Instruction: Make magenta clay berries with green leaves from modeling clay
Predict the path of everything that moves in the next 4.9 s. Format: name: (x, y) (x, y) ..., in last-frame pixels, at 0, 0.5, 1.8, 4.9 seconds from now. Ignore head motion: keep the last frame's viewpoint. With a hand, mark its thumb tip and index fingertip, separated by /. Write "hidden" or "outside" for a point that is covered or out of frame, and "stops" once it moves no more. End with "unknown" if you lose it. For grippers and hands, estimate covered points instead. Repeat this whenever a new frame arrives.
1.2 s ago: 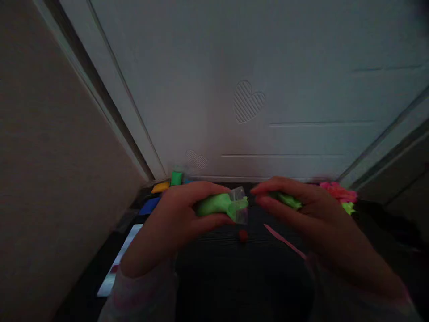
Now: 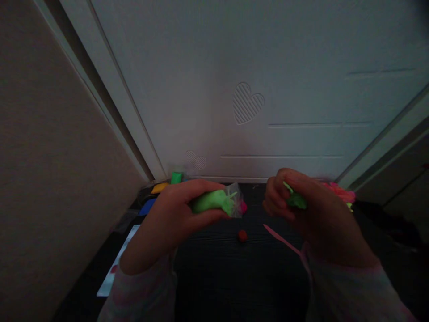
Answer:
bag of light green clay: (213, 201) (204, 194) (194, 187) hidden
small light green clay piece: (296, 199) (283, 193) (231, 219) (207, 249)
left hand: (226, 212)/(226, 193) (219, 205)/(216, 184) (212, 193)/(204, 174) unknown
right hand: (283, 175)/(289, 201) (265, 174)/(267, 163) (228, 225)/(224, 227) (208, 259)/(212, 250)

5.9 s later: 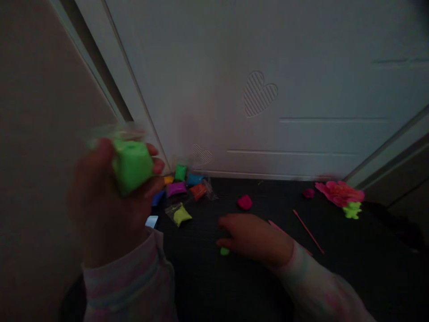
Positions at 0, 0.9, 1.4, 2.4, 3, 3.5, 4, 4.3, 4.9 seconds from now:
bag of light green clay: (131, 165) (244, 192) (243, 187) (246, 186) (244, 184) (242, 183) (240, 184) (240, 187) (255, 190)
left hand: (113, 138)/(143, 139) (260, 202)/(250, 190) (251, 194)/(244, 186) (252, 195)/(247, 181) (247, 191)/(246, 180) (246, 185)/(244, 175) (247, 187)/(240, 182) (242, 189)/(238, 185) (253, 176)/(259, 174)
right hand: (221, 244)/(221, 232) (256, 205)/(264, 200) (249, 194)/(257, 195) (253, 198)/(256, 200) (252, 194)/(253, 182) (254, 193)/(246, 186) (254, 193)/(249, 188) (247, 198)/(240, 198) (271, 183)/(270, 178)

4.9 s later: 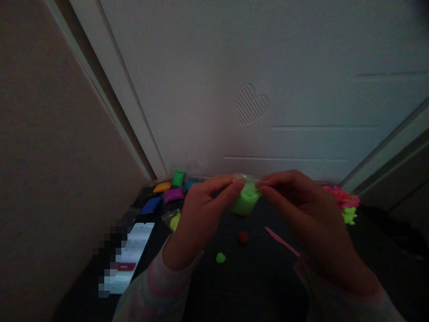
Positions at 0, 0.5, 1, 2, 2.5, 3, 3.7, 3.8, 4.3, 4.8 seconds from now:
bag of light green clay: (246, 198) (253, 206) (243, 202) (240, 201) (239, 201) (239, 206) (239, 205) (217, 193) (184, 197) (204, 219)
small light green clay piece: (221, 258) (221, 258) (221, 258) (221, 258) (221, 258) (221, 258) (221, 258) (221, 258) (221, 258) (222, 267)
left hand: (243, 184)/(250, 181) (245, 198)/(250, 199) (235, 196)/(239, 199) (257, 216)/(253, 190) (247, 212)/(250, 197) (245, 215)/(250, 209) (254, 220)/(240, 209) (226, 201)/(219, 195) (188, 200)/(183, 192) (201, 214)/(200, 208)
right hand: (261, 191)/(260, 186) (266, 193)/(270, 191) (255, 200)/(250, 195) (257, 199)/(253, 199) (254, 198)/(251, 200) (249, 202)/(247, 206) (254, 187)/(247, 179) (255, 188)/(249, 179) (219, 274)/(213, 256) (218, 277)/(219, 268)

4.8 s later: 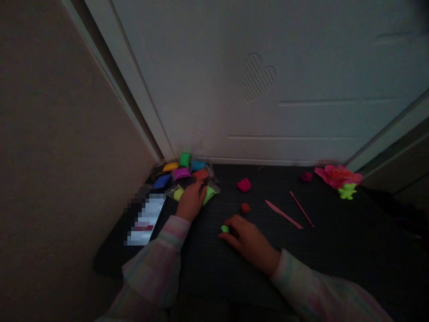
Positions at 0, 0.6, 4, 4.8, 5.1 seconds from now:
small light green clay piece: (225, 229) (233, 224) hidden (226, 281) hidden
right hand: (221, 236)/(222, 230) (231, 222)/(228, 227) unknown

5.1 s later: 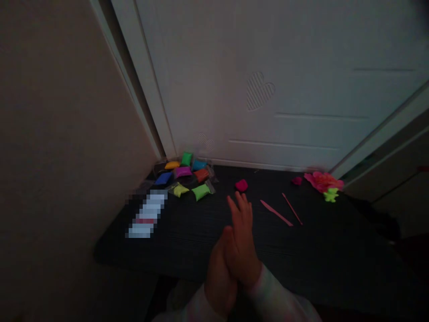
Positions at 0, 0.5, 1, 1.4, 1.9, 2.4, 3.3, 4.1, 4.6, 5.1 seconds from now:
left hand: (229, 231)/(242, 226) (228, 193)/(228, 197) (230, 202)/(234, 202) (232, 202)/(235, 196) (238, 214)/(242, 208) (238, 214)/(242, 209) (219, 204)/(225, 196) (226, 207)/(228, 202) (226, 205)/(228, 200) (231, 207)/(233, 196)
right hand: (224, 226)/(227, 198) (243, 210)/(247, 196) (245, 206)/(245, 199) (246, 208)/(243, 197) (244, 212)/(241, 208) (243, 212)/(240, 210) (245, 214)/(243, 205) (242, 214)/(242, 205) (247, 215)/(241, 204) (270, 208)/(270, 201)

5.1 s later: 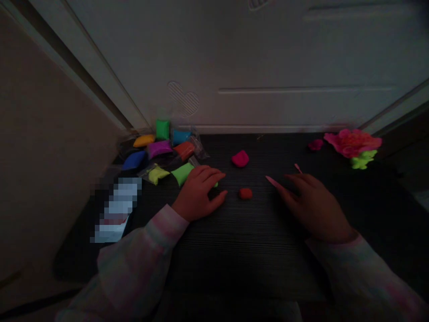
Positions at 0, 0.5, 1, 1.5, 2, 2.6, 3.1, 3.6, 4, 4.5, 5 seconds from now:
small light green clay piece: (217, 184) (213, 183) (217, 182) (217, 183) (220, 183) (239, 189) (236, 182) (236, 183) (235, 182) (232, 178) (220, 178)
left hand: (225, 193)/(227, 177) (217, 190)/(220, 171) (218, 188)/(222, 177) (220, 188)/(224, 175) (221, 189)/(225, 176) (241, 197)/(243, 185) (241, 192)/(239, 178) (241, 192)/(237, 178) (240, 191)/(235, 179) (237, 185)/(233, 171) (226, 183)/(225, 176)
right hand: (277, 188)/(277, 178) (258, 200)/(256, 181) (243, 199)/(242, 188) (243, 200)/(241, 186) (243, 199)/(241, 187) (244, 199)/(242, 185) (246, 197)/(241, 186) (246, 196)/(243, 186) (247, 196)/(244, 186) (246, 196)/(243, 183) (245, 199)/(241, 187)

